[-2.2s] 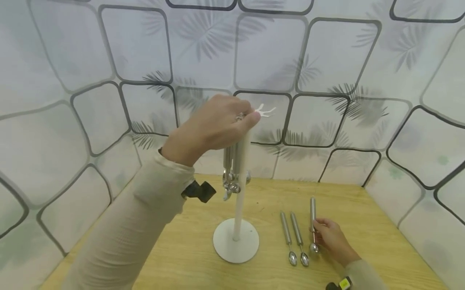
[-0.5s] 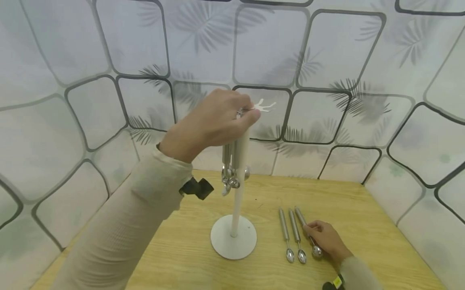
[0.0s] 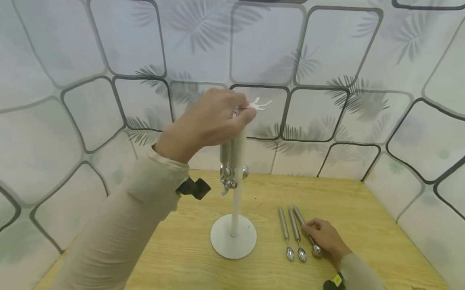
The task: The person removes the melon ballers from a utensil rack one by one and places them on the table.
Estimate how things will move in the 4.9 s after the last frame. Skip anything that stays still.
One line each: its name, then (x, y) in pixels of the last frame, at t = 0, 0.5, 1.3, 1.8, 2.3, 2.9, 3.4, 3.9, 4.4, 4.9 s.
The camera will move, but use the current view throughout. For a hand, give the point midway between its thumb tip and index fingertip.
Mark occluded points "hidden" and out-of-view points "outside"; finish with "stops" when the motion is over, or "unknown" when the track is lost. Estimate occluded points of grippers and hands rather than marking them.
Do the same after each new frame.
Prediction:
medium steel melon baller: hidden hidden hidden hidden hidden (231, 156) (236, 154) (246, 152) (250, 156) (255, 157)
left hand: (252, 113) (250, 113) (250, 113) (248, 113) (242, 112) (239, 109) (242, 113) (247, 116) (244, 110) (240, 110)
right hand: (303, 226) (303, 227) (305, 227) (295, 205) (279, 183) (274, 172) (263, 163) (251, 156) (249, 161) (253, 161)

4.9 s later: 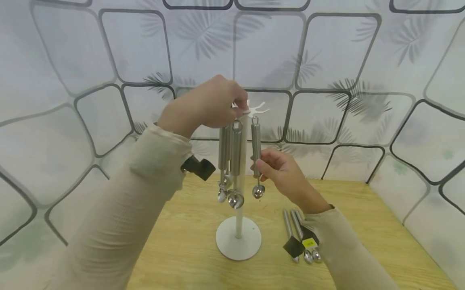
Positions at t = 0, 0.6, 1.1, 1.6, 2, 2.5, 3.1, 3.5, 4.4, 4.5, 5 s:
medium steel melon baller: (257, 159) (279, 153) (298, 168) (312, 184) (315, 198) (318, 211) (321, 222) (318, 229) (314, 232) (313, 232) (308, 234)
right hand: (255, 163) (274, 158) (294, 169) (308, 183) (312, 194) (315, 207) (318, 217) (316, 224) (312, 228) (311, 228) (308, 230)

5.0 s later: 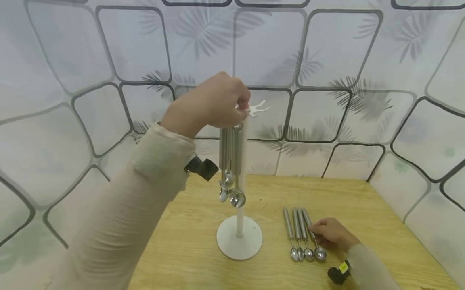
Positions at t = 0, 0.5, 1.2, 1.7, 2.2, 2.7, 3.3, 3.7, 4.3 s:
large steel melon baller: (238, 165) (238, 165) (238, 165) (238, 165) (238, 165) (239, 167) (249, 167) (252, 169) (260, 167)
left hand: (240, 113) (241, 113) (242, 116) (242, 119) (244, 124) (245, 125) (251, 124) (249, 110) (245, 110)
right hand: (310, 230) (312, 231) (310, 207) (293, 183) (274, 172) (253, 164) (248, 166) (248, 170) (255, 168)

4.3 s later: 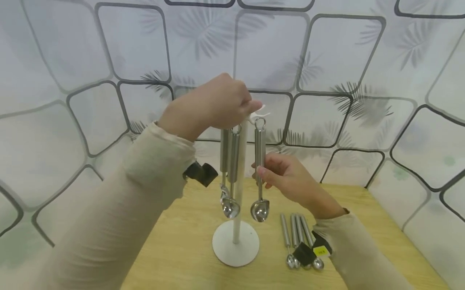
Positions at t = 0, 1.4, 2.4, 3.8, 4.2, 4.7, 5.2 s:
large steel melon baller: (260, 170) (301, 184) (319, 205) (325, 236) (323, 239) stops
right hand: (255, 171) (298, 182) (316, 195) (320, 223) (317, 229) stops

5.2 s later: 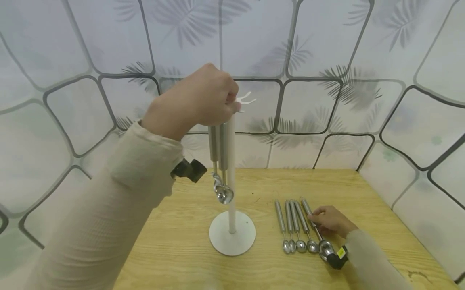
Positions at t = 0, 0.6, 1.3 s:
right hand: (310, 218) (312, 217) (310, 187)

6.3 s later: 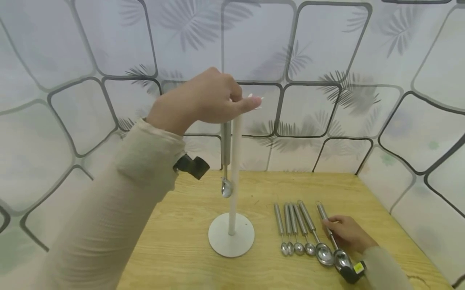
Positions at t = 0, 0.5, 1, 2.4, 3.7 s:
large steel melon baller: (331, 235) (322, 228) (320, 228) (322, 225) hidden
large steel melon baller: (226, 156) (226, 156) (226, 156) (236, 159) (232, 159)
left hand: (245, 112) (248, 112) (246, 112) (231, 105) (246, 96)
right hand: (323, 222) (316, 217) (315, 217) (287, 170) (228, 163)

